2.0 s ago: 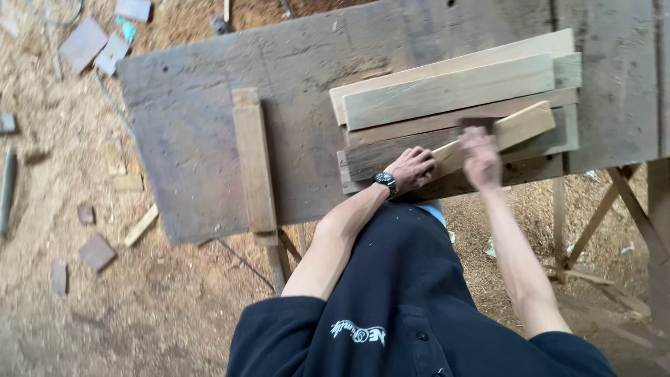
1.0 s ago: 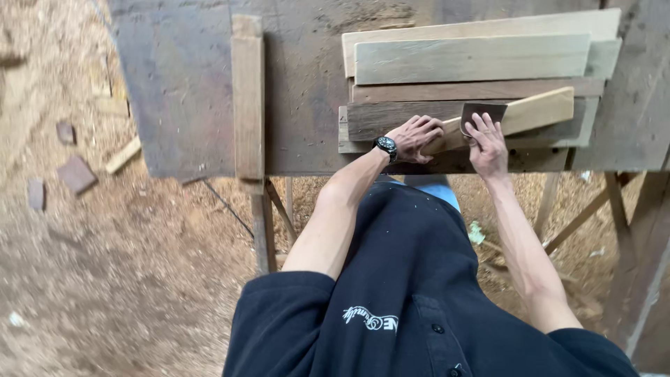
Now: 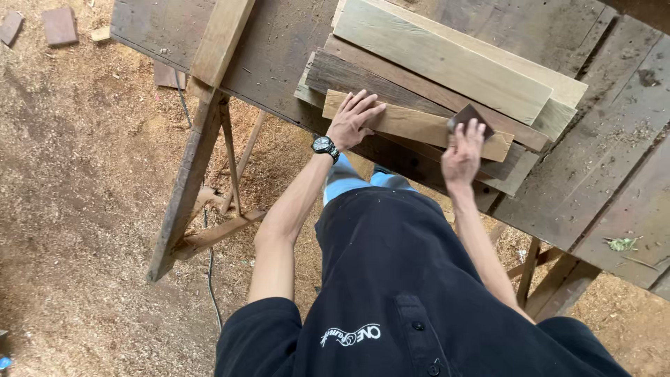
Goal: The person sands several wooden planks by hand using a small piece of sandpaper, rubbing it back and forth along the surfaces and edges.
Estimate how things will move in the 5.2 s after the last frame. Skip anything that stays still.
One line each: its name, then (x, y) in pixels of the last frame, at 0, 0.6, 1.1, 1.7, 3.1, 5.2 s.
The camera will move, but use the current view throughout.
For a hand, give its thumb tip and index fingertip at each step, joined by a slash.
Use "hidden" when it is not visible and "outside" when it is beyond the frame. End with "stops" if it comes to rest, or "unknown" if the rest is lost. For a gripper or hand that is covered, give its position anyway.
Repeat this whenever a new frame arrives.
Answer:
narrow yellowish wooden plank: (417, 126) (414, 126) (404, 127) (390, 138) (377, 141) (394, 128)
dark brown sandpaper piece: (471, 124) (476, 127) (492, 126) (451, 129) (386, 133) (374, 107)
left hand: (371, 133)/(384, 105) (367, 132)/(381, 105) (361, 137)/(371, 108) (343, 145)/(354, 119) (322, 145)/(345, 112) (340, 136)/(358, 102)
right hand: (452, 135)/(454, 121) (454, 132)/(451, 128) (478, 126)/(475, 118) (436, 134)/(439, 124) (385, 150)/(379, 139) (367, 121)/(365, 108)

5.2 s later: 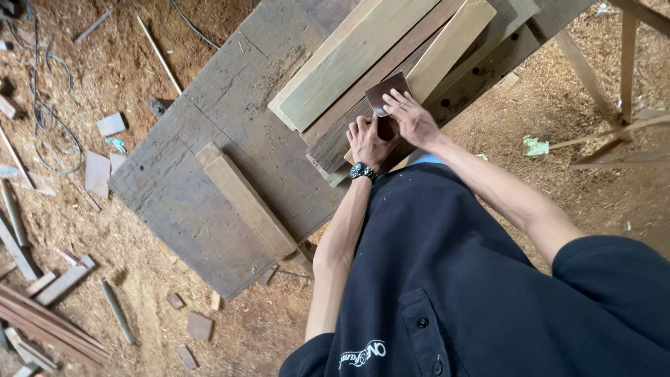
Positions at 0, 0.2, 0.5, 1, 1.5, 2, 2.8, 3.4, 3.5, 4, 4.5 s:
narrow yellowish wooden plank: (419, 82) (416, 88) (417, 90) (419, 101) (413, 117) (413, 116) (418, 95) (422, 88) (419, 85) (411, 82) (406, 69)
dark brown sandpaper piece: (388, 94) (436, 37) (407, 89) (408, 104) (417, 98) (432, 89) (474, 25) (468, 24) (476, 10) (440, 19) (416, 48)
left hand: (399, 138)/(376, 109) (398, 138)/(375, 105) (398, 142)/(377, 109) (396, 156)/(376, 122) (388, 172)/(372, 139) (388, 171)/(372, 137) (397, 149)/(377, 115) (403, 139)/(382, 105) (403, 139)/(383, 104) (395, 132)/(375, 98) (384, 119)/(365, 87)
right hand: (398, 107)/(386, 103) (426, 58)/(418, 54) (412, 102)/(404, 95) (405, 118)/(403, 119) (412, 111)/(413, 116) (427, 102)/(430, 109) (451, 39)/(455, 61) (448, 38)/(452, 38) (455, 20)/(458, 26) (430, 41)/(435, 43) (414, 69)/(420, 67)

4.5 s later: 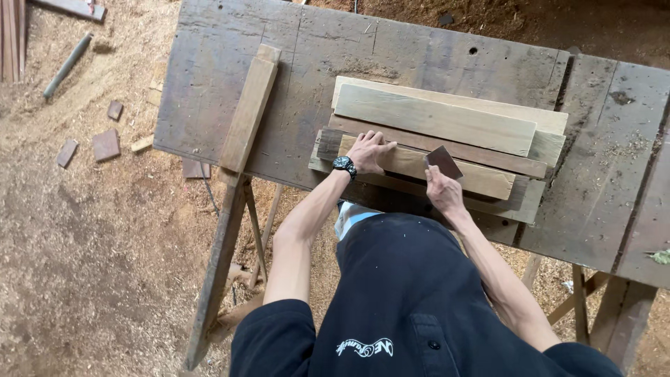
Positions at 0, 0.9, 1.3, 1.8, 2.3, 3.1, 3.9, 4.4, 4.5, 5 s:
dark brown sandpaper piece: (444, 163) (531, 184) (424, 166) (436, 167) (447, 185) (452, 185) (483, 205) (495, 213) (461, 202) (464, 185)
right hand: (429, 172)/(433, 176) (515, 173)/(515, 178) (416, 169)/(414, 174) (419, 169)/(417, 169) (428, 185)/(426, 186) (437, 190)/(430, 197) (469, 200)/(455, 205) (480, 205)/(467, 209) (453, 198)/(444, 204) (448, 182)/(443, 186)

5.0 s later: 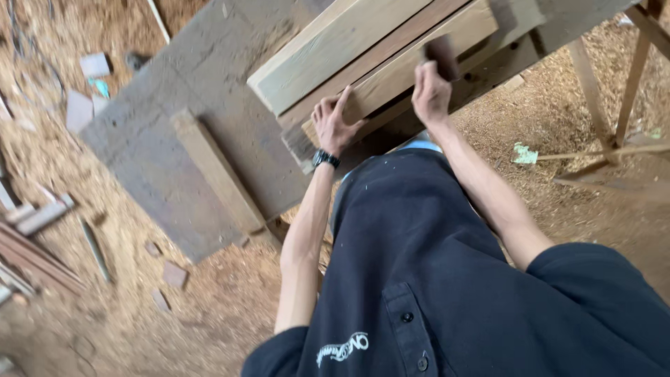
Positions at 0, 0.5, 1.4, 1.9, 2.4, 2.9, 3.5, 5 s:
narrow yellowish wooden plank: (398, 74) (400, 70) (394, 64) (382, 68) (381, 61) (381, 59) (380, 66) (378, 72)
dark brown sandpaper piece: (440, 58) (448, 49) (466, 5) outside (476, 36) (479, 36) (384, 51) (462, 18)
left hand: (365, 124)/(348, 87) (370, 118)/(353, 81) (360, 107)/(357, 103) (359, 115)/(355, 107) (366, 103)/(357, 73) (353, 104)/(350, 72) (351, 103)/(349, 79) (348, 112)/(321, 77)
right hand: (423, 70)/(423, 78) (429, 62)/(426, 69) (459, 22)/(463, 29) (446, 9)/(442, 21) (476, 26)/(479, 32) (482, 28)/(483, 36) (376, 70)/(376, 71) (434, 28)/(436, 33)

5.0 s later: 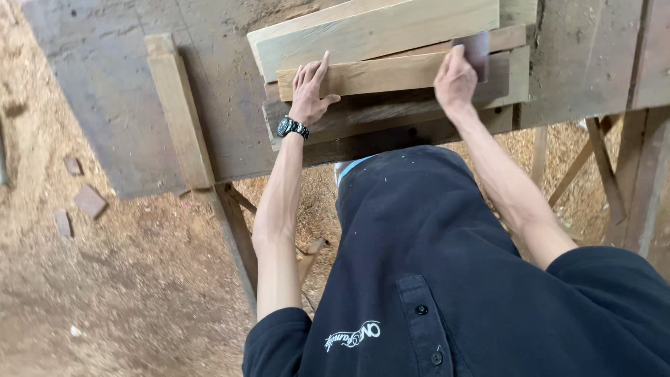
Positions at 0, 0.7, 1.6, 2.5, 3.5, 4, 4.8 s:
narrow yellowish wooden plank: (381, 73) (377, 73) (386, 71) (367, 72) (368, 68) (359, 71) (361, 69)
dark brown sandpaper piece: (472, 55) (473, 47) (342, 63) (410, 29) (360, 44) (303, 62) (365, 46)
left hand: (337, 101)/(324, 53) (335, 104)/(321, 65) (318, 110)/(277, 80) (314, 114)/(283, 81) (315, 112)/(284, 82) (311, 109)/(272, 84) (308, 104)/(287, 94)
right hand: (445, 54)/(445, 59) (449, 50)/(448, 59) (335, 79)/(332, 81) (394, 39)/(394, 38) (351, 62)/(351, 61) (300, 82)/(299, 82) (347, 51)/(351, 54)

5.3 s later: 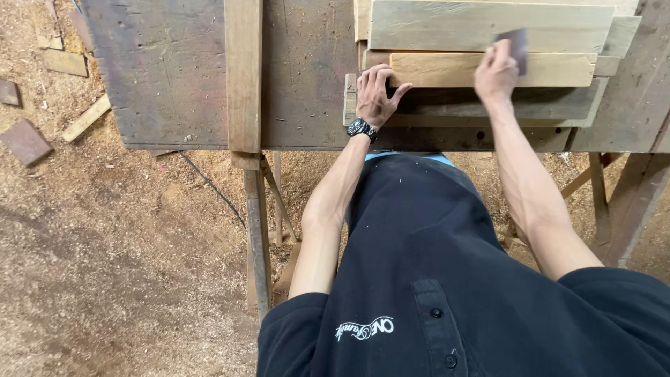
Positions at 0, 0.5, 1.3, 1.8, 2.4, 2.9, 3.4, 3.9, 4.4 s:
narrow yellowish wooden plank: (492, 69) (483, 75) (471, 85) (468, 89) (470, 87) (472, 86) (477, 82) (486, 79) (486, 81)
dark brown sandpaper piece: (512, 50) (477, 60) (554, 94) (562, 94) (561, 93) (529, 85) (449, 86) (482, 71) (520, 85)
left hand: (408, 86)/(390, 74) (396, 91)/(381, 77) (377, 95)/(365, 55) (377, 97)/(372, 58) (379, 97)/(373, 59) (385, 96)/(381, 60) (389, 92)/(385, 56) (395, 90)/(392, 54) (396, 89)/(392, 51)
right hand: (492, 43)/(487, 49) (458, 61)/(457, 64) (539, 83)/(533, 87) (551, 79)/(545, 84) (551, 81)/(545, 86) (508, 88)/(505, 92) (432, 90)/(430, 95) (463, 69)/(455, 81) (505, 71)/(501, 70)

